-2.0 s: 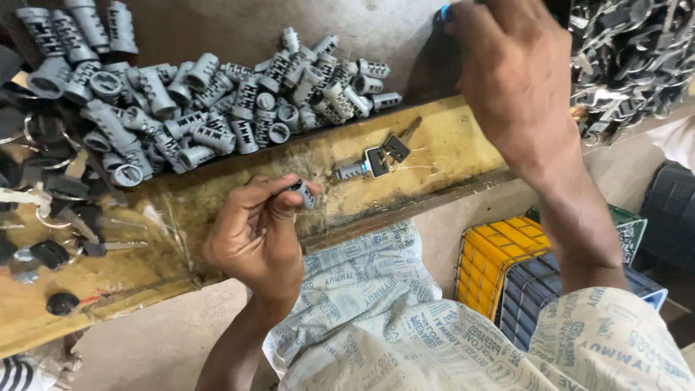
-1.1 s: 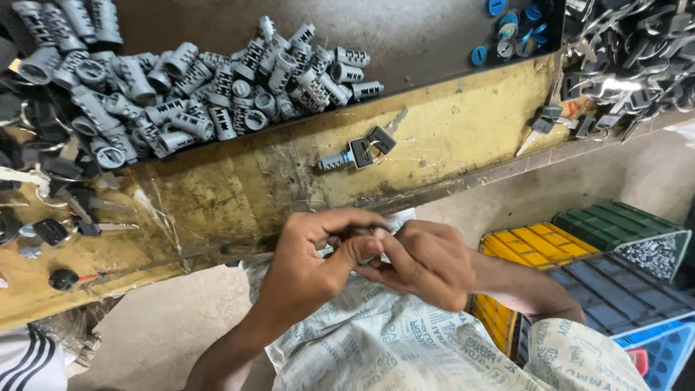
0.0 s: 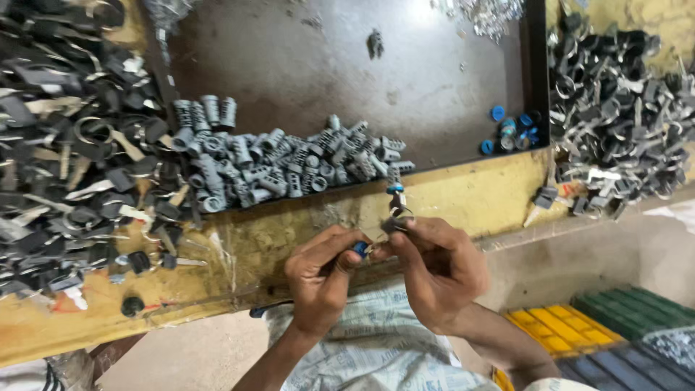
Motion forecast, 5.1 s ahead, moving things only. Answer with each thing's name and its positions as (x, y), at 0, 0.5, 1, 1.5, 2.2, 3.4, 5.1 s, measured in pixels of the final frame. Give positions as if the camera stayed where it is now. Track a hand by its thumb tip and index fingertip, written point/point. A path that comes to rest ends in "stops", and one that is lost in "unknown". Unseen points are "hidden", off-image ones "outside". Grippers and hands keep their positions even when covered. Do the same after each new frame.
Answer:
black-headed key pair with a blue-capped lock cylinder: (397, 206) (397, 206) (400, 229) (394, 238) (389, 230) (362, 235) hidden
grey lock cylinder: (356, 251) (352, 248) (350, 246) (348, 262) (341, 258) (346, 255) hidden
blue lock cap: (361, 249) (357, 245) (353, 243) (351, 260) (344, 255) (351, 253) hidden
left hand: (361, 249)/(366, 236) (359, 245)/(365, 234) (352, 243)/(363, 239) (351, 258)/(357, 247) (339, 254)/(349, 240) (344, 249)/(356, 246) (339, 241)/(354, 243)
right hand: (402, 235)/(416, 218) (394, 231)/(403, 212) (387, 253)/(400, 249) (387, 263)/(397, 263) (384, 263)/(396, 251) (366, 250)/(377, 256) (380, 219)/(362, 216)

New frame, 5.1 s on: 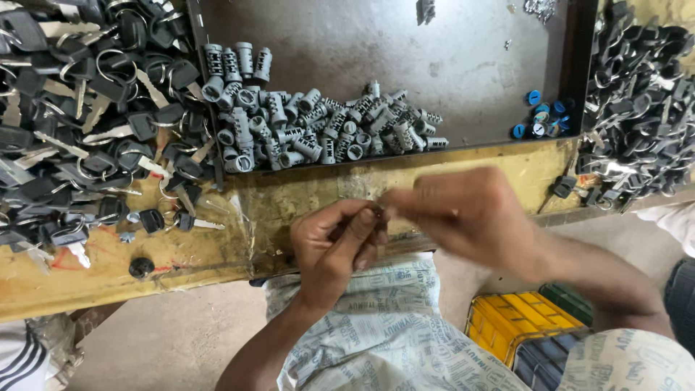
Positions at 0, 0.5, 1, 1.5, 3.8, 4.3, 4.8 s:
tiny metal lock shutter: hidden hidden hidden (402, 225) (358, 195) hidden hidden
left hand: (370, 214)/(384, 217) (368, 194)/(370, 193) (352, 196)/(359, 202) (392, 218)/(394, 220) (358, 200)/(358, 200) (355, 198)/(357, 199) (344, 200)/(353, 201)

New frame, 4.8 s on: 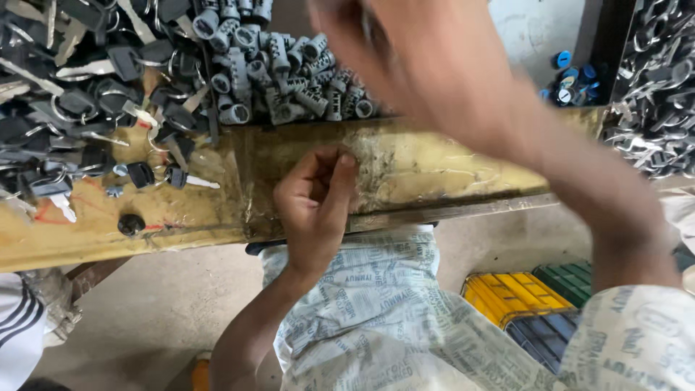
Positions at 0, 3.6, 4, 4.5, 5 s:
left hand: (349, 162)/(358, 164) (342, 159)/(349, 167) (368, 178)/(384, 191) (390, 188)/(391, 192) (401, 184)/(394, 192)
right hand: (357, 71)/(365, 56) outside (410, 189)/(413, 166) (409, 193)/(413, 169) (412, 200)/(418, 172)

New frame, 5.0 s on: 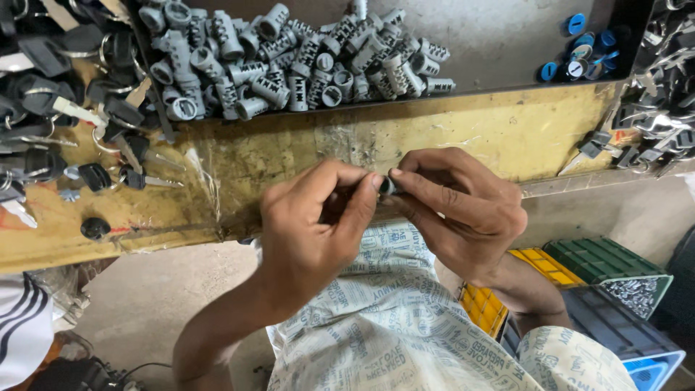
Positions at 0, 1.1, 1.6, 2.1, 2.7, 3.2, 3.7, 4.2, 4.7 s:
pair of black-headed keys on a ring: (593, 147) (593, 147) (593, 147) (593, 147) (572, 147) (497, 145) (466, 195) (444, 196) (441, 169)
grey lock cylinder: (388, 186) (371, 166) (427, 182) (445, 217) (435, 173) (419, 182) (410, 205) (406, 199) (401, 161)
blue lock cap: hidden (536, 13) (431, 177) (433, 175) (435, 173) (423, 180) (416, 205) (412, 198) hidden
left hand: (376, 182)/(370, 190) (369, 157)/(369, 157) (417, 179)/(419, 170) (430, 235)/(436, 212) (445, 174)/(443, 161) (433, 188)/(434, 170) (419, 208)/(423, 185) (396, 192)/(413, 178) (395, 180)/(424, 155)
right hand: (393, 197)/(395, 168) (564, 32)/(567, 2) (434, 187)/(445, 176) (412, 239)/(444, 215) (545, 150)/(571, 138) (488, 158)/(503, 150) (447, 193)/(476, 202) (436, 183)/(450, 192) outside

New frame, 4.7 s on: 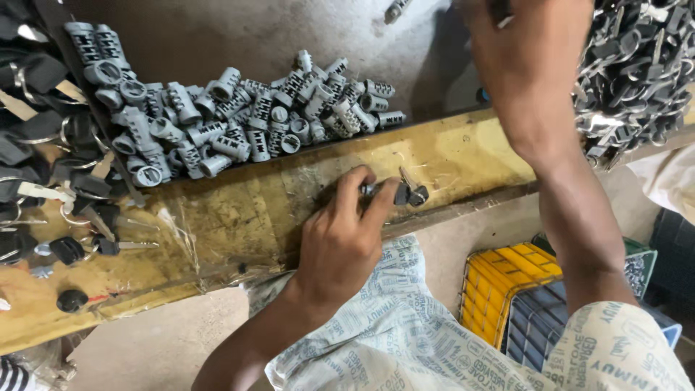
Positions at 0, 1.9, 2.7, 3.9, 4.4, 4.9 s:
tiny metal lock shutter: hidden hidden (347, 213) (310, 203) stops
left hand: (366, 208)/(389, 181) (296, 206)/(305, 205) (338, 217)/(340, 215) (308, 208)/(312, 206) (305, 207)/(311, 207) (296, 207)/(307, 205)
right hand: (484, 2)/(486, 5) (400, 21)/(382, 43) (362, 204)/(355, 202) unknown

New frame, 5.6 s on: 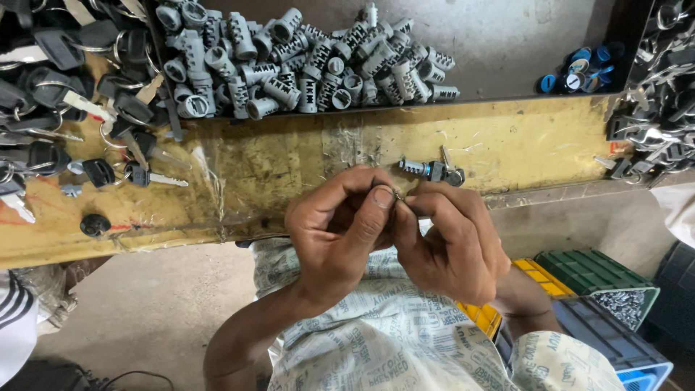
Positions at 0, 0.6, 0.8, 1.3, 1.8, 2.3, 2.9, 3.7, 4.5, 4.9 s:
grey lock cylinder: hidden hidden hidden hidden outside (418, 189) (412, 177) (416, 183) (384, 164) (399, 170)
tiny metal lock shutter: (397, 195) (378, 160) (372, 160) (355, 156) (348, 154) (405, 168) (406, 165) hidden hidden hidden
left hand: (381, 190)/(390, 185) (374, 174)/(384, 170) (368, 170)/(378, 165) (349, 161)/(358, 163) (343, 158)/(354, 167) (395, 179)/(400, 191) (397, 176)/(394, 183) (403, 184)/(399, 175) (376, 160)/(376, 151) (389, 164)/(395, 164)
right hand: (401, 190)/(420, 188) (399, 174)/(389, 155) (388, 178)/(382, 155) unknown

